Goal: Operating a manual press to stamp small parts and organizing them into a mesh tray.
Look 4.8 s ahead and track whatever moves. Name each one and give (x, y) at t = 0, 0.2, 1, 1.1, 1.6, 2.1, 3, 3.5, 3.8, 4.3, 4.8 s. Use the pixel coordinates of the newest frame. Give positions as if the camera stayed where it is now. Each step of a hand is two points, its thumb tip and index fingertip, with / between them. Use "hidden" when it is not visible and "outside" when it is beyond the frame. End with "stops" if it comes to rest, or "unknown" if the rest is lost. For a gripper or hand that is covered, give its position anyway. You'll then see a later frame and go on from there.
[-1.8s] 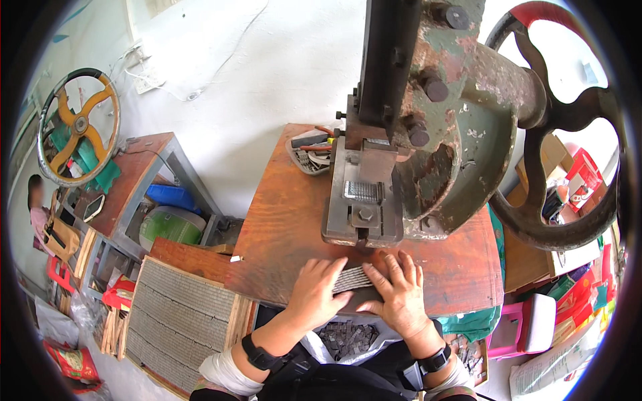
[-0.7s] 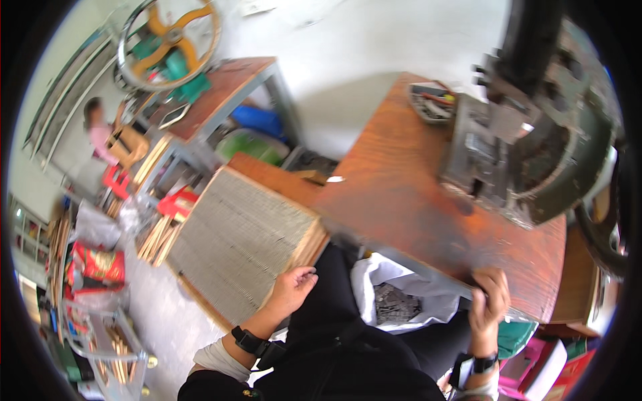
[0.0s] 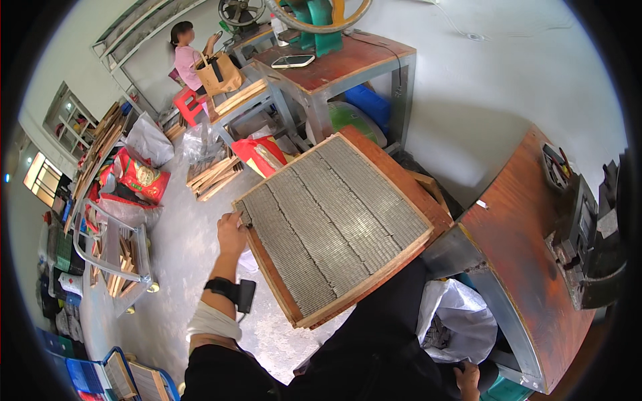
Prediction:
stack of thin metal strips: hidden hidden (258, 226) (250, 226) (248, 224) (247, 222) (303, 211) (298, 209) stops
left hand: (245, 227)/(243, 211) (251, 234)/(246, 208) (240, 215)/(239, 203) (241, 214)/(241, 202) (248, 220)/(250, 204) (251, 226)/(255, 210) (254, 220)/(255, 210) (252, 220)/(252, 208) (251, 216)/(252, 206) (250, 222)/(254, 211) (251, 224)/(254, 215)
right hand: (455, 369)/(462, 363) (454, 363)/(459, 355) (267, 237)/(260, 222) (260, 234)/(253, 218) (262, 229)/(251, 223) (255, 229)/(251, 221) (320, 213)/(317, 204) (262, 231)/(254, 220) (257, 224)/(253, 218) (256, 226)/(247, 220) (257, 222)/(254, 215)

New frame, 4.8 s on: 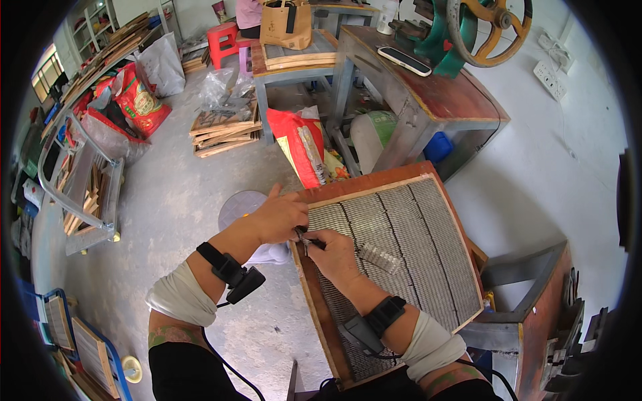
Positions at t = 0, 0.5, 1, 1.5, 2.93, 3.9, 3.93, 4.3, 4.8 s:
stack of thin metal strips: (380, 258) (380, 258) (380, 258) (380, 258) (380, 266) (471, 305) (491, 316) (533, 361) (532, 360)
small bunch of metal strips: (309, 241) (315, 243) (378, 269) (382, 271) hidden hidden hidden hidden hidden
left hand: (292, 240)/(299, 230) (299, 243)/(304, 235) (294, 240)/(301, 230) (297, 238)/(302, 229) (361, 276)/(375, 257) (449, 307)/(462, 292) (471, 317)/(483, 304) (519, 359)/(531, 349) (519, 358)/(540, 347)
right hand: (309, 246)/(306, 235) (319, 245)/(320, 236) (394, 268)/(400, 256) (303, 262)/(312, 251) (380, 285)/(388, 267) (460, 314)/(471, 297) (479, 325)/(492, 307) (520, 366)/(536, 352) (518, 370)/(538, 351)

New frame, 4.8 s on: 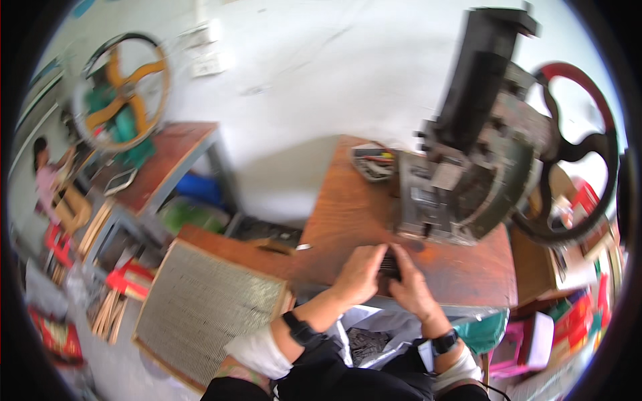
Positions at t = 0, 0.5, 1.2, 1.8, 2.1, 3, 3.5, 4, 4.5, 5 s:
stack of thin metal strips: (388, 265) (382, 258) (386, 259) (385, 262) (384, 263) (387, 260) (374, 265) stops
small bunch of metal strips: hidden hidden hidden hidden hidden (139, 330) (132, 324) (180, 306) (214, 339) (215, 339)
left hand: (379, 272)/(386, 244) (200, 310)/(181, 302) (143, 324)/(143, 331) (140, 327)/(141, 335) (137, 329)/(138, 337) (146, 334)/(139, 328) (131, 329)/(131, 328) (182, 316)/(178, 306) (220, 352)/(206, 342) (221, 352)/(212, 345)
right hand: (395, 279)/(394, 245) (403, 263)/(395, 244) (406, 262)/(399, 245) (406, 266)/(399, 249) (406, 267)/(399, 250) (408, 264)/(402, 246) (385, 275)/(383, 254) (388, 270)/(385, 252) stops

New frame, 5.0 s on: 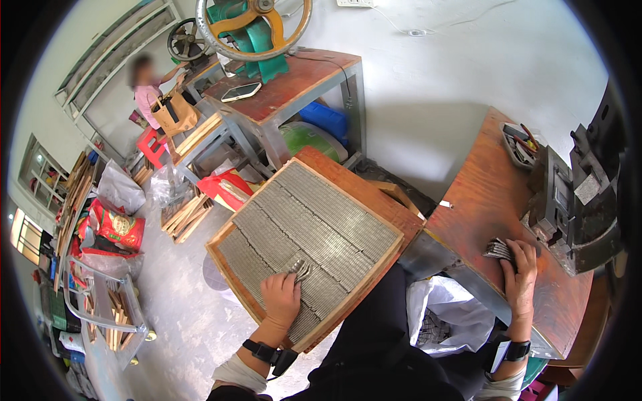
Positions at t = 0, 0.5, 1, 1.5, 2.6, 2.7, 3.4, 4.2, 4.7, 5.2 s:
stack of thin metal strips: (498, 250) (497, 249) (489, 260) (496, 260) (499, 254) (500, 254) (550, 196) (554, 199) (554, 206) (555, 207)
small bunch of metal strips: (300, 270) (298, 270) (414, 224) hidden hidden hidden hidden hidden hidden hidden
left hand: (299, 285)/(294, 275) (298, 286)/(293, 276) (410, 237)/(410, 224) (483, 273)/(496, 248) (490, 266)/(502, 238) (490, 266)/(502, 238) (550, 204)/(544, 187) (556, 203)/(555, 180) (545, 186)/(553, 169) (541, 193)/(555, 182)
right hand: (506, 262)/(511, 242) (503, 264)/(510, 243) (494, 272)/(499, 252) (493, 276)/(511, 239) (490, 276)/(515, 248) (491, 276)/(516, 247) (508, 287)/(517, 274) (542, 227)/(564, 208) (544, 224)/(568, 198) (547, 216)/(569, 194)

